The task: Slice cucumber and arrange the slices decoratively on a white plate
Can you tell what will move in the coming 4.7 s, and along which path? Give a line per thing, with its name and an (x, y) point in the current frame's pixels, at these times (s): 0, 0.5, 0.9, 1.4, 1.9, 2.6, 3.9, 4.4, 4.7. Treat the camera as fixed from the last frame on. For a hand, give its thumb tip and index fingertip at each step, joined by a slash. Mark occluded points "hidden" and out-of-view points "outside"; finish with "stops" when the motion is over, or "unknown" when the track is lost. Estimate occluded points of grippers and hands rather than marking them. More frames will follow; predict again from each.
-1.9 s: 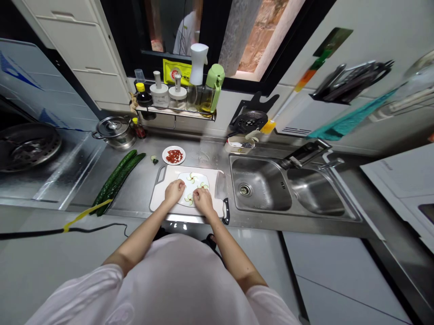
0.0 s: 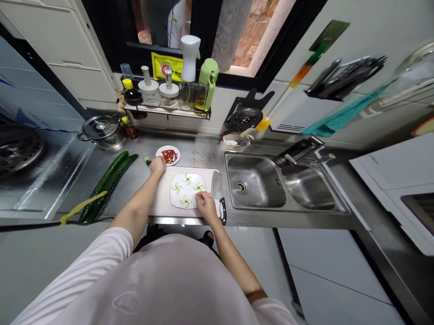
left hand: (164, 160)/(164, 161) (165, 156)/(167, 155) (171, 155)/(170, 155) (185, 177)/(184, 172) (184, 182)/(185, 177) (183, 183)/(183, 177) (174, 188)/(172, 181) stops
right hand: (199, 197)/(196, 197) (197, 196)/(195, 197) (195, 188)/(192, 189) (189, 178)/(186, 178) (186, 183)/(185, 184) (185, 183)/(184, 185) (180, 187)/(179, 188) stops

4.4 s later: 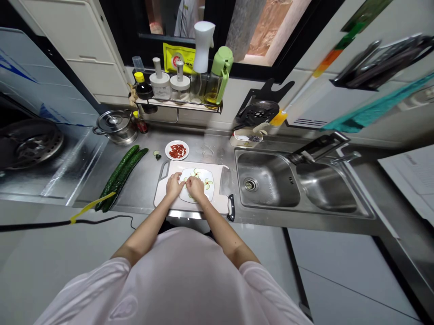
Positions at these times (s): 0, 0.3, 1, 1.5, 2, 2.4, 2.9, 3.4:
left hand: (183, 182)/(182, 175) (183, 182)/(182, 174) (183, 182)/(181, 174) (181, 182)/(179, 176) (179, 181)/(178, 181) (179, 183)/(179, 183) (180, 187)/(179, 182) (179, 189)/(176, 182)
right hand: (188, 182)/(188, 183) (188, 182)/(188, 183) (189, 181)/(188, 182) (192, 181)/(190, 181) (214, 190)/(215, 188) (213, 190)/(213, 187) (212, 188)/(214, 187) (213, 188)/(218, 185)

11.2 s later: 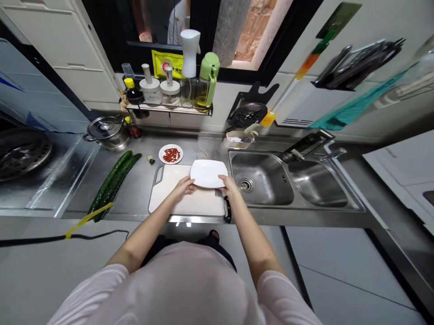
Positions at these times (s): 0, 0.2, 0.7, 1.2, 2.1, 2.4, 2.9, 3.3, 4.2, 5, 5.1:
white square plate: (208, 173) (204, 170) (200, 161) (198, 156) stops
black-handled kitchen knife: (227, 206) (227, 206) (227, 206) (227, 206) (227, 206) (227, 206) (227, 206) (222, 185) (223, 192) (188, 188) (188, 188)
small cucumber end piece: (152, 162) (152, 162) (152, 162) (152, 162) (152, 162) (152, 162) (152, 162) (152, 163) (178, 183) (180, 186) (180, 186)
left hand: (195, 180)/(195, 179) (193, 177)/(192, 174) (190, 168)/(190, 166) (191, 164)/(188, 162) (189, 164)/(184, 161) (181, 166)/(178, 164) (155, 162)/(148, 160) (153, 164)/(150, 161) (177, 185)/(177, 181) (180, 187)/(182, 186) (179, 187)/(182, 186)
right hand: (219, 177)/(219, 172) (213, 173)/(214, 169) (208, 167)/(211, 165) (207, 166)/(212, 160) (208, 166)/(212, 162) (208, 166)/(211, 163) (217, 177)/(219, 175) (221, 192)/(227, 188) (222, 194)/(225, 192) (195, 197)/(194, 196) (195, 198)/(193, 197)

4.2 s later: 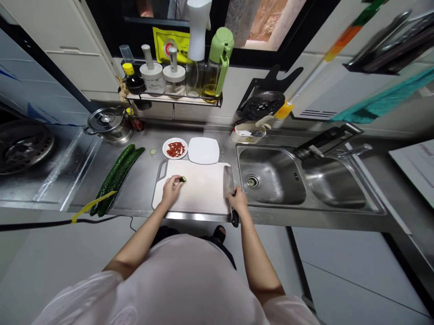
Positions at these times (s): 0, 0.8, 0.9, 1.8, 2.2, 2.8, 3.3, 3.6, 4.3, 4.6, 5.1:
black-handled kitchen knife: (231, 190) (193, 186) (193, 187) (190, 188) (190, 187) (188, 184) (187, 183) stops
left hand: (182, 182)/(181, 177) (184, 184)/(186, 183) stops
right hand: (228, 192)/(232, 190) (200, 195)/(199, 194) (200, 196)/(198, 194) (199, 199)/(197, 197) (199, 199)/(195, 198) (196, 196)/(193, 195) (195, 194)/(192, 193) (195, 195)/(192, 194) (195, 193)/(191, 192) stops

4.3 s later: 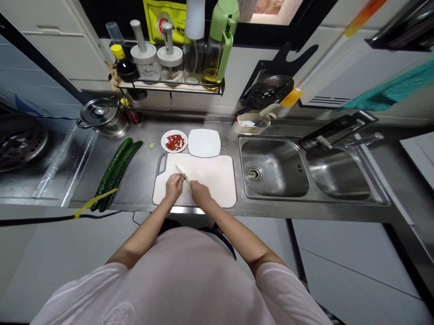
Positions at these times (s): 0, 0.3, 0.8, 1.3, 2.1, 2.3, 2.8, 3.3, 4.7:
black-handled kitchen knife: (186, 178) (184, 175) (185, 176) (186, 178) (185, 176) (184, 175) (185, 177) (188, 178) (207, 183)
left hand: (182, 178)/(185, 180) (183, 178)/(185, 179) (183, 178)/(185, 180) (183, 178)/(185, 179) (183, 178)/(185, 179) (183, 178)/(185, 178) (182, 178)/(185, 178) (183, 178)/(185, 178) (190, 178)/(191, 173)
right hand: (195, 187)/(192, 186) (193, 184)/(190, 183) (194, 185)/(190, 184) (196, 187)/(192, 186) (194, 184)/(190, 183) (192, 182)/(188, 181) (193, 183)/(190, 183) (198, 188)/(193, 186) (209, 185)/(205, 179)

